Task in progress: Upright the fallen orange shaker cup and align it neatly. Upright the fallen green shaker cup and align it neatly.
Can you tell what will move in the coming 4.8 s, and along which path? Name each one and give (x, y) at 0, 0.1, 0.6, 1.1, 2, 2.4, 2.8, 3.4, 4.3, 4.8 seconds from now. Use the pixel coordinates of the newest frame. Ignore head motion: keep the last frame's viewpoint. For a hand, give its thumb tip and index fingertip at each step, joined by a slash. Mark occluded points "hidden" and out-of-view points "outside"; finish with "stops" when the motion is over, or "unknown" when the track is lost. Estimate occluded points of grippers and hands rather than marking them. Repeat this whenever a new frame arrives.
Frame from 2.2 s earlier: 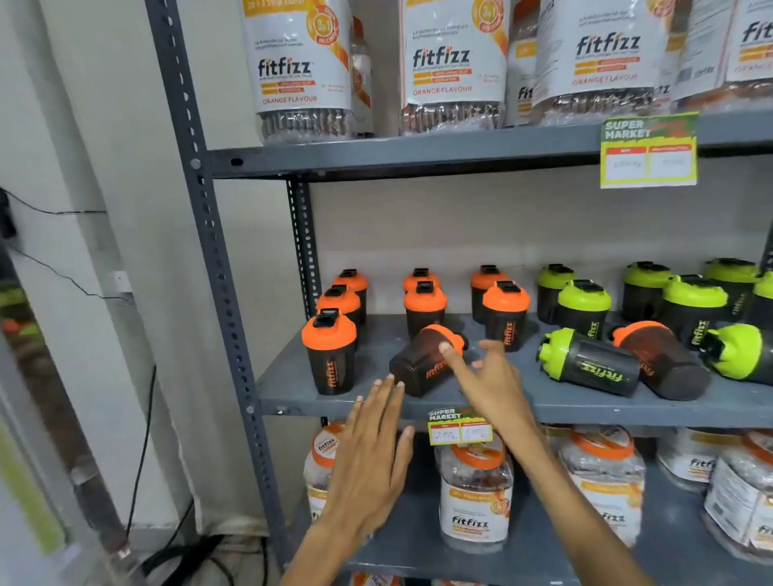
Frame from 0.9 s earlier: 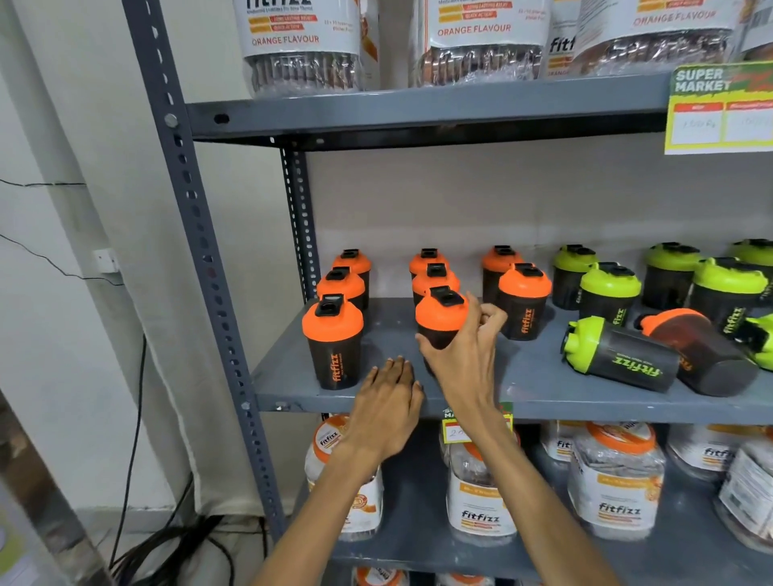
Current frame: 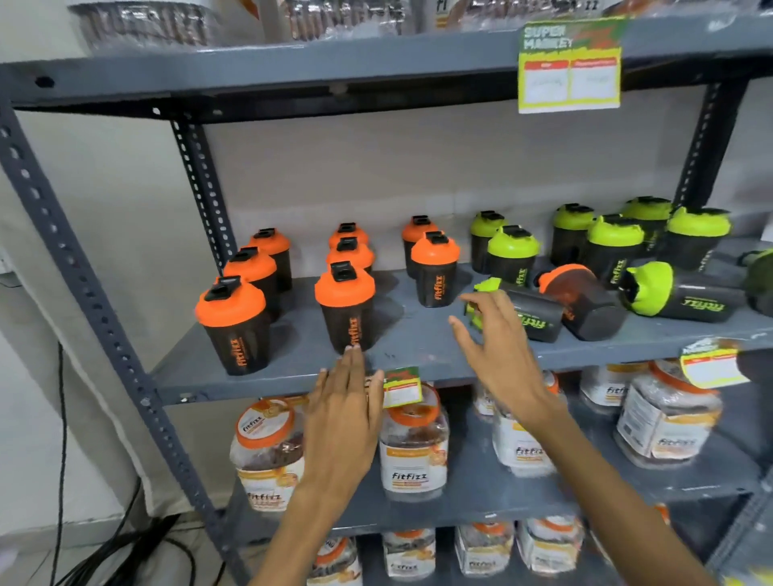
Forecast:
green-lidded black shaker cup: (522, 311) (522, 311) (515, 311) (529, 293) stops
orange-lidded dark shaker cup: (582, 301) (582, 301) (582, 301) (582, 301) (586, 303) (596, 304) (593, 301) (443, 299) stops
green-lidded black shaker cup: (680, 294) (680, 294) (680, 294) (680, 294) (680, 294) (680, 294) (680, 294) (680, 294) (680, 294) (654, 292)
left hand: (379, 376)/(357, 352) (426, 369)/(404, 340) (466, 331)/(446, 311) (464, 336)/(445, 316) (461, 338)/(451, 319) (465, 337)/(449, 321) (451, 338)/(444, 332) (420, 350)/(414, 332) (658, 332)/(638, 320) (626, 310)/(606, 310)
right hand: (452, 321)/(461, 301) (480, 306)/(482, 285) (492, 332)/(497, 282) (501, 294)/(519, 248) (567, 270)/(600, 261) (579, 285)/(595, 288) (615, 296)/(595, 277) (450, 313)/(446, 275) (710, 296)/(701, 279) (666, 318)/(653, 259)

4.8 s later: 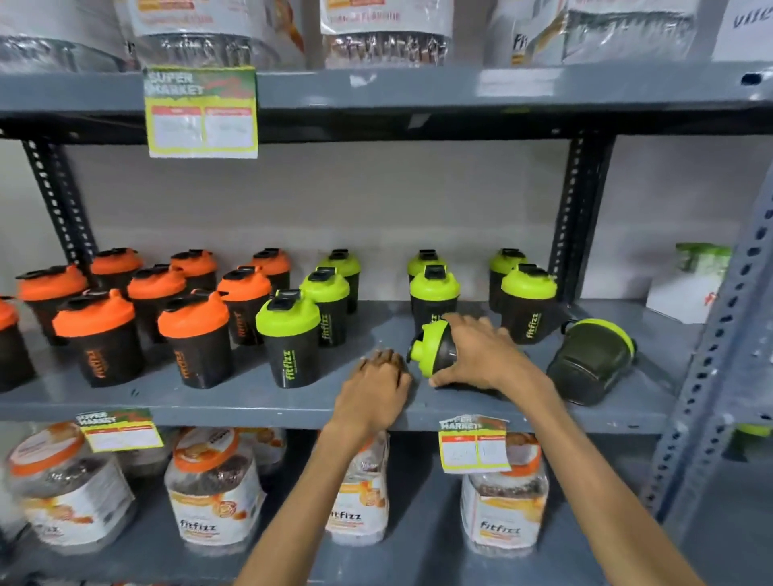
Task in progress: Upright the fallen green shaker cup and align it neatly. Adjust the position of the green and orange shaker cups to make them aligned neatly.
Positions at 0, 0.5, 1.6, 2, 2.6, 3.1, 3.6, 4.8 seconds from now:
green-lidded black shaker cup: (457, 353) (452, 334) (439, 338) (439, 338) (439, 338) (439, 338) (443, 332) (449, 347)
green-lidded black shaker cup: (591, 361) (591, 361) (578, 360) (570, 340) (543, 341) (548, 338) (545, 336) (557, 347)
left hand: (399, 371)/(395, 368) (399, 369)/(396, 350) (400, 371)/(397, 352) (400, 371)/(397, 352) (398, 370)/(395, 357) (496, 355)/(414, 348) (472, 361)/(415, 341) (500, 379)/(415, 349)
right hand: (428, 385)/(445, 317) (441, 336)/(458, 303) (574, 335)/(598, 360) (542, 353)/(580, 337) (511, 365)/(584, 340) (519, 358)/(605, 345) (520, 361)/(572, 342) (546, 377)/(619, 352)

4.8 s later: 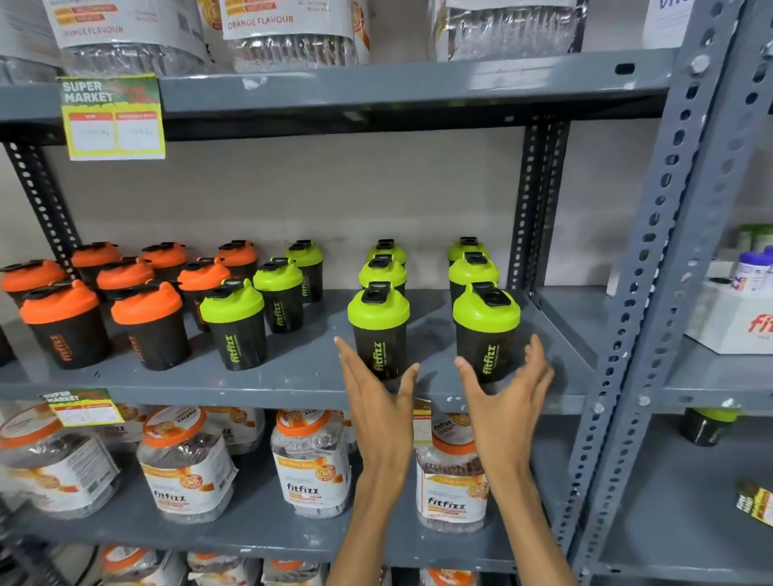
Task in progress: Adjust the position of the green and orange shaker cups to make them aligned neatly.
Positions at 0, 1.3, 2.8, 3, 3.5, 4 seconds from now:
left hand: (418, 362)/(337, 335) (169, 348)/(123, 318) (184, 347)/(122, 327) (141, 360)/(71, 339) outside outside
right hand: (459, 360)/(532, 336) (210, 346)/(262, 321) (206, 357)/(272, 324) (180, 362)/(227, 335) (11, 357)/(54, 328) (39, 352)/(92, 321)

